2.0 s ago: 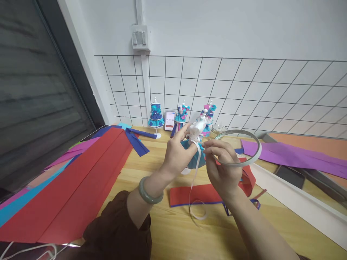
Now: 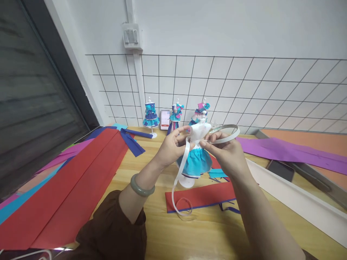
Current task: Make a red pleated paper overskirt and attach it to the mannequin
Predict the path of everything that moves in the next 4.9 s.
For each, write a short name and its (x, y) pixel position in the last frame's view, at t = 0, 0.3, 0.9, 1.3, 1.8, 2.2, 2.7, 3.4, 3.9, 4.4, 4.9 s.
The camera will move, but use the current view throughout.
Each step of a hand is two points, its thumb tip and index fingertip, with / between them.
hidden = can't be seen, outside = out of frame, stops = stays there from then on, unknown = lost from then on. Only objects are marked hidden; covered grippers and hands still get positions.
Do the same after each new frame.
white mini mannequin with teal skirt: (195, 155) (195, 153) (199, 151) (202, 147) (194, 151) (193, 154) (196, 156) (192, 153) (190, 149) (186, 149) (191, 154)
roll of white double-sided tape: (223, 134) (224, 132) (230, 133) (234, 133) (229, 136) (227, 139) (229, 138) (223, 142) (222, 144) (222, 148) (227, 142)
curly white tape backing strip: (181, 203) (184, 205) (190, 204) (194, 216) (193, 206) (193, 206) (192, 207) (197, 213) (197, 212) (194, 207) (178, 208)
left hand: (199, 146)/(191, 127) (192, 136)/(196, 136) (192, 138)/(198, 139) (192, 147)/(200, 135) (195, 142)/(191, 135) (193, 143)/(190, 134) (195, 143)/(191, 140) (194, 148)/(190, 141) (193, 146)/(189, 138) (190, 141)/(186, 134) (197, 146)/(192, 137)
right hand: (202, 142)/(212, 144) (203, 142)/(214, 144) (204, 139)/(213, 143) (208, 136)/(217, 141) (203, 141)/(206, 145) (203, 141)/(207, 141) (204, 141)/(204, 140) (201, 144)/(198, 144) (197, 149)/(195, 144) (197, 147)/(197, 143) (202, 140)/(202, 141)

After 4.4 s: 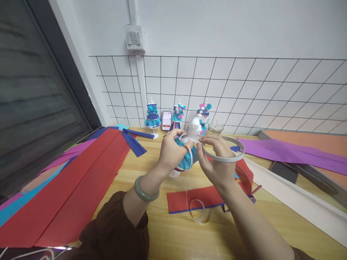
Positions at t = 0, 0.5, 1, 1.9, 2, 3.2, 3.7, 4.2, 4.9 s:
white mini mannequin with teal skirt: (188, 149) (193, 154) (193, 154) (200, 152) (202, 151) (196, 149) (188, 150) (177, 149) (177, 148)
roll of white double-sided tape: (224, 149) (230, 142) (226, 140) (234, 138) (236, 138) (225, 141) (220, 139) (207, 151) (187, 164)
curly white tape backing strip: (196, 207) (181, 208) (178, 208) (177, 208) (179, 210) stops
left hand: (192, 141)/(188, 134) (199, 146)/(194, 137) (198, 146)/(193, 136) (198, 139)/(198, 145) (201, 142)/(201, 146) (194, 143)/(192, 137) (192, 141)/(190, 134) (184, 143)/(187, 139) (186, 150)/(192, 146)
right hand: (199, 147)/(199, 143) (205, 141)/(204, 141) (202, 142)/(206, 146) (206, 139)/(211, 141) (208, 138)/(212, 139) (203, 141)/(202, 140) (201, 142)/(198, 139) (196, 154)/(195, 150) (239, 196)/(235, 193)

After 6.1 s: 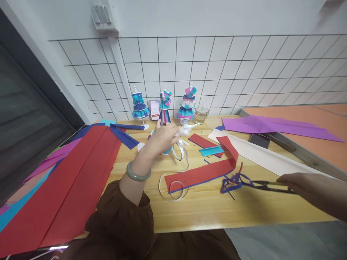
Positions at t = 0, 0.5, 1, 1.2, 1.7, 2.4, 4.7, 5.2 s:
white mini mannequin with teal skirt: (169, 139) (167, 139) (166, 137) (166, 136) (165, 134) (166, 134) (173, 137) (178, 141)
left hand: (179, 136)/(180, 133) (178, 136)/(178, 134) (177, 135)/(178, 134) (176, 134)/(179, 131) (170, 134)/(179, 131) (168, 135)/(180, 131) (174, 117)/(179, 108) (184, 123)/(186, 115)

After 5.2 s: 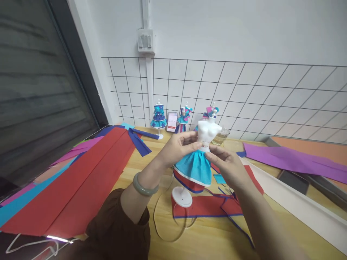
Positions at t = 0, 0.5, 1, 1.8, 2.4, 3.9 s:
white mini mannequin with teal skirt: (196, 162) (201, 162) (198, 161) (206, 154) (204, 155) (206, 158)
left hand: (206, 145)/(209, 137) (208, 147)/(208, 138) (207, 150)/(212, 141) (207, 151)/(210, 138) (202, 153)/(203, 135) (194, 151)/(201, 128)
right hand: (205, 153)/(200, 147) (210, 149)/(206, 145) (208, 151)/(205, 151) (211, 148)/(206, 144) (211, 147)/(206, 143) (268, 222)/(250, 207)

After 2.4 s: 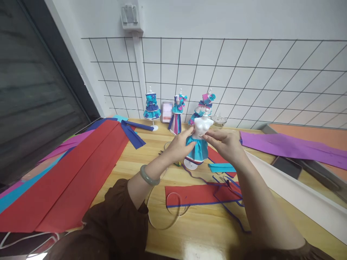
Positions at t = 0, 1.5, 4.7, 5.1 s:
red paper strip with blue trim: (209, 193) (209, 193) (222, 185) (225, 193)
left hand: (195, 143)/(197, 125) (187, 141)/(194, 117) (202, 173)/(205, 161) (194, 167)/(201, 161)
right hand: (204, 136)/(200, 132) (259, 211)/(242, 197) (211, 190)/(206, 188) (214, 178)/(213, 168)

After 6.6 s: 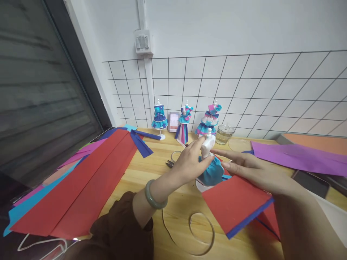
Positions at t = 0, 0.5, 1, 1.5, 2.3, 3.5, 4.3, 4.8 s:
white mini mannequin with teal skirt: (209, 163) (199, 162) stops
red paper strip with blue trim: (244, 206) (249, 206) (247, 193) (240, 190) (242, 198) (233, 198) (232, 197) (230, 197)
left hand: (214, 156)/(211, 136) (203, 147)/(202, 131) (205, 146)/(206, 136) (204, 150)/(205, 137) (204, 159)/(208, 141) (206, 157)/(208, 142) stops
right hand: (223, 164)/(210, 149) (230, 181)/(219, 177) (228, 176)/(217, 169) (221, 169)/(227, 174) (219, 166)/(218, 169) (210, 157)/(209, 158) stops

